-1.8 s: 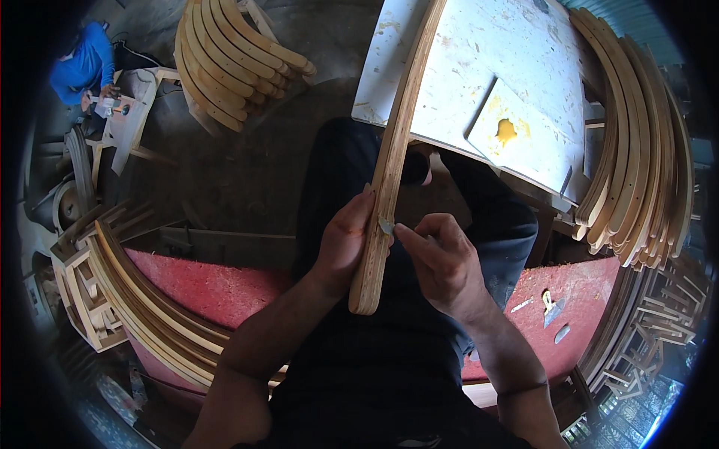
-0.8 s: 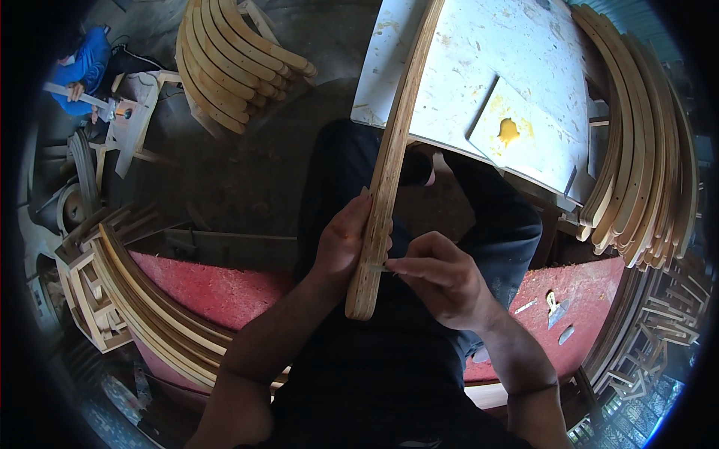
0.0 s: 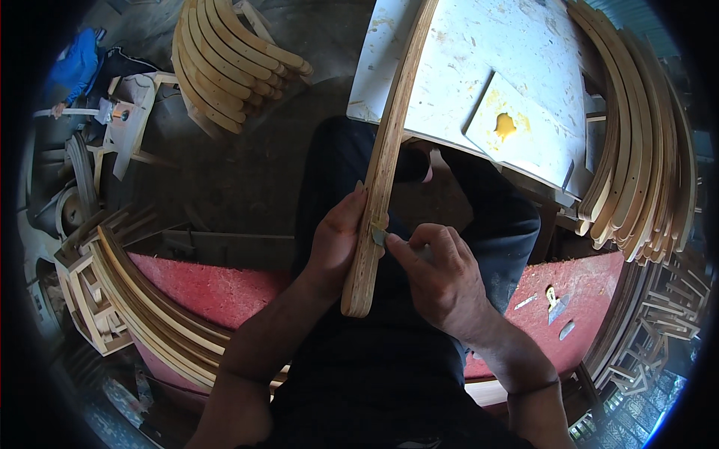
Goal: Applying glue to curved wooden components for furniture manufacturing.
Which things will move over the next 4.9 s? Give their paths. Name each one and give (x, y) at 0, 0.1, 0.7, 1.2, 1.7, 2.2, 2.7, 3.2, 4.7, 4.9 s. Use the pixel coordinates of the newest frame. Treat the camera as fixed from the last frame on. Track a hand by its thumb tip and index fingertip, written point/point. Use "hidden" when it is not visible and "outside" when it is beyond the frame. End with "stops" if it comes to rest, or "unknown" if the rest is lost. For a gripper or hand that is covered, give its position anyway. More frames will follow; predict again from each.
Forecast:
curved laminated wooden piece: (386, 144) (387, 144) (386, 147) (386, 148) (384, 145) (381, 149) (375, 151) (373, 141) (477, 73) (475, 75)
small putty knife: (399, 246) (399, 251) (392, 237) (395, 233) (391, 263) (393, 217) (452, 212) (512, 153) (504, 143) (497, 146)
left hand: (357, 187)/(382, 204) (356, 187)/(381, 203) (358, 189)/(383, 208) (356, 190)/(381, 208) (353, 191)/(378, 206) (344, 196)/(373, 212) (329, 216)/(357, 227) (317, 224)/(349, 230) (450, 110)/(462, 128) (448, 112)/(461, 129)
right hand: (416, 259)/(396, 237) (417, 263)/(397, 242) (406, 247)/(389, 232) (404, 254)/(387, 237) (396, 274)/(378, 263) (405, 231)/(390, 213) (458, 225)/(454, 212) (510, 164)/(509, 154) (502, 147)/(500, 141) (498, 151)/(496, 142)

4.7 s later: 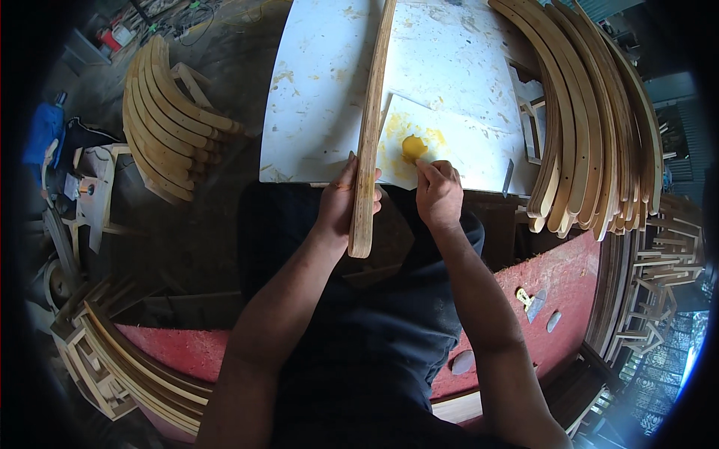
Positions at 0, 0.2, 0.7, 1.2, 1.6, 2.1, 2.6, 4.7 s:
curved laminated wooden piece: (373, 107) (372, 109) (354, 123) (327, 209) (326, 215) (325, 219) (327, 220) (321, 228)
small putty knife: (424, 166) (417, 171) (417, 207) (349, 284) (331, 281) (333, 296) (333, 269) (325, 331)
left hand: (352, 153)/(369, 167) (351, 155)/(369, 167) (319, 184)/(345, 202) (284, 300)/(309, 313) stops
right hand: (422, 171)/(419, 165) (420, 176)/(417, 167) (420, 206)/(411, 201) (360, 283)/(344, 272) (340, 291)/(325, 278) (349, 305)/(329, 294) (342, 279)/(327, 268) (345, 337)/(320, 329)

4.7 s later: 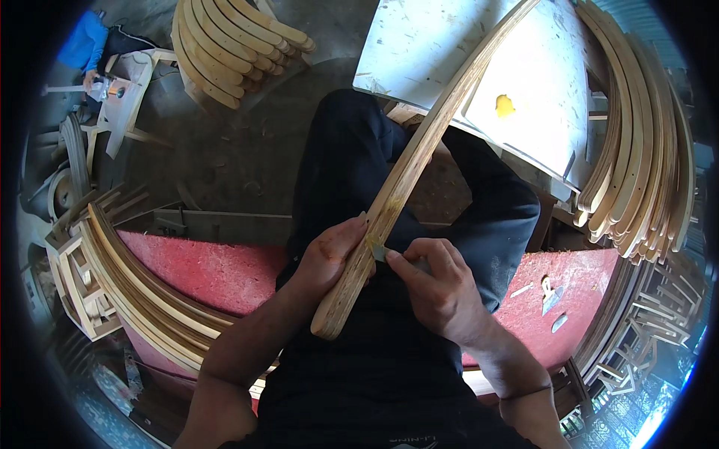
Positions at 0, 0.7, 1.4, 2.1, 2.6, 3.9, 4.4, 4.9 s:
curved laminated wooden piece: (421, 146) (424, 142) (424, 142) (418, 149) (413, 153) (411, 156) (411, 152) (405, 142)
small putty knife: (398, 259) (406, 262) (407, 237) (424, 215) (444, 152) (453, 145) (425, 184) (515, 132)
left hand: (358, 214)/(379, 236) (360, 216)/(381, 238) (355, 216)/(379, 229) (344, 224)/(371, 237) (338, 230)/(362, 236) (338, 231)/(361, 235) (336, 230)/(357, 236) (327, 211)/(344, 226)
right hand: (415, 271)/(397, 255) (417, 268)/(405, 259) (411, 252)/(404, 237) (434, 227)/(424, 208) (445, 164)/(440, 146) (459, 154)/(450, 142) (430, 186)/(421, 175) (513, 139)/(513, 128)

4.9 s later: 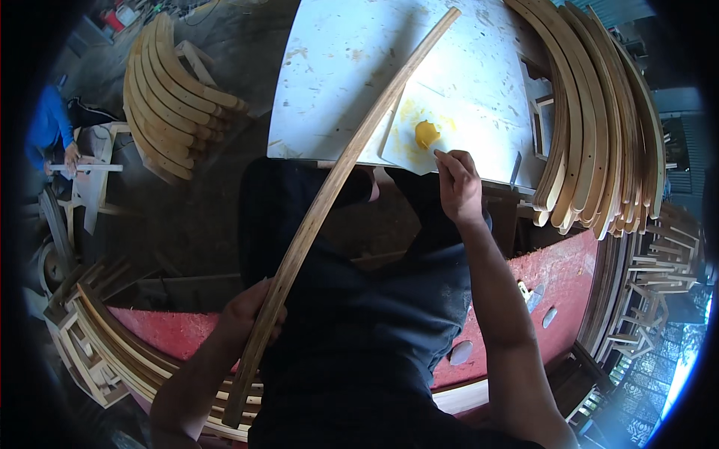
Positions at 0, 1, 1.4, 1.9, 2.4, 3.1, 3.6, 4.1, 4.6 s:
curved laminated wooden piece: (326, 200) (329, 202) (327, 209) (327, 208) (323, 213) (327, 205) (323, 219) (319, 219) (297, 239)
small putty knife: (442, 156) (422, 192) (373, 226) (373, 221) (391, 173) (396, 157) (394, 181) (365, 194) (321, 215)
left hand: (266, 281)/(286, 289) (263, 298)/(284, 301) (261, 309)/(281, 310) (263, 310)/(283, 310) (250, 321)/(270, 322) (247, 322)/(272, 323) (252, 323)/(271, 321) (246, 324)/(269, 328) (233, 297)/(260, 312)
right hand: (441, 163)/(439, 153) (429, 183)/(417, 187) (380, 222)/(368, 211) (380, 217)/(367, 205) (398, 169)/(388, 162) (402, 151)/(393, 143) (400, 176)/(392, 168) (365, 190)/(359, 187) (322, 209)/(314, 207)

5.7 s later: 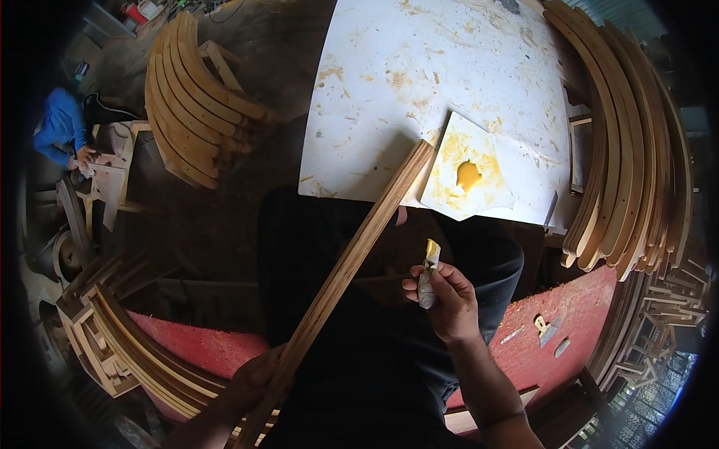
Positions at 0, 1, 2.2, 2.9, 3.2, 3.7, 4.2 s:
curved laminated wooden piece: (320, 309) (320, 306) (320, 307) (307, 316) (295, 328) (293, 332) (180, 341)
small putty knife: (428, 274) (439, 168) (442, 159) (447, 191) (427, 159) (405, 167) (440, 197)
left hand: (277, 356)/(295, 347) (273, 353)/(296, 350) (275, 354)/(297, 349) (269, 358)/(289, 350) (266, 366)/(282, 355) (265, 365)/(281, 352) (191, 351)/(178, 326)
right hand: (437, 275)/(426, 266) (439, 174)/(439, 159) (440, 162)/(436, 148) (448, 202)/(441, 193) (434, 162)/(427, 155) (410, 185)/(403, 173) (436, 198)/(431, 198)

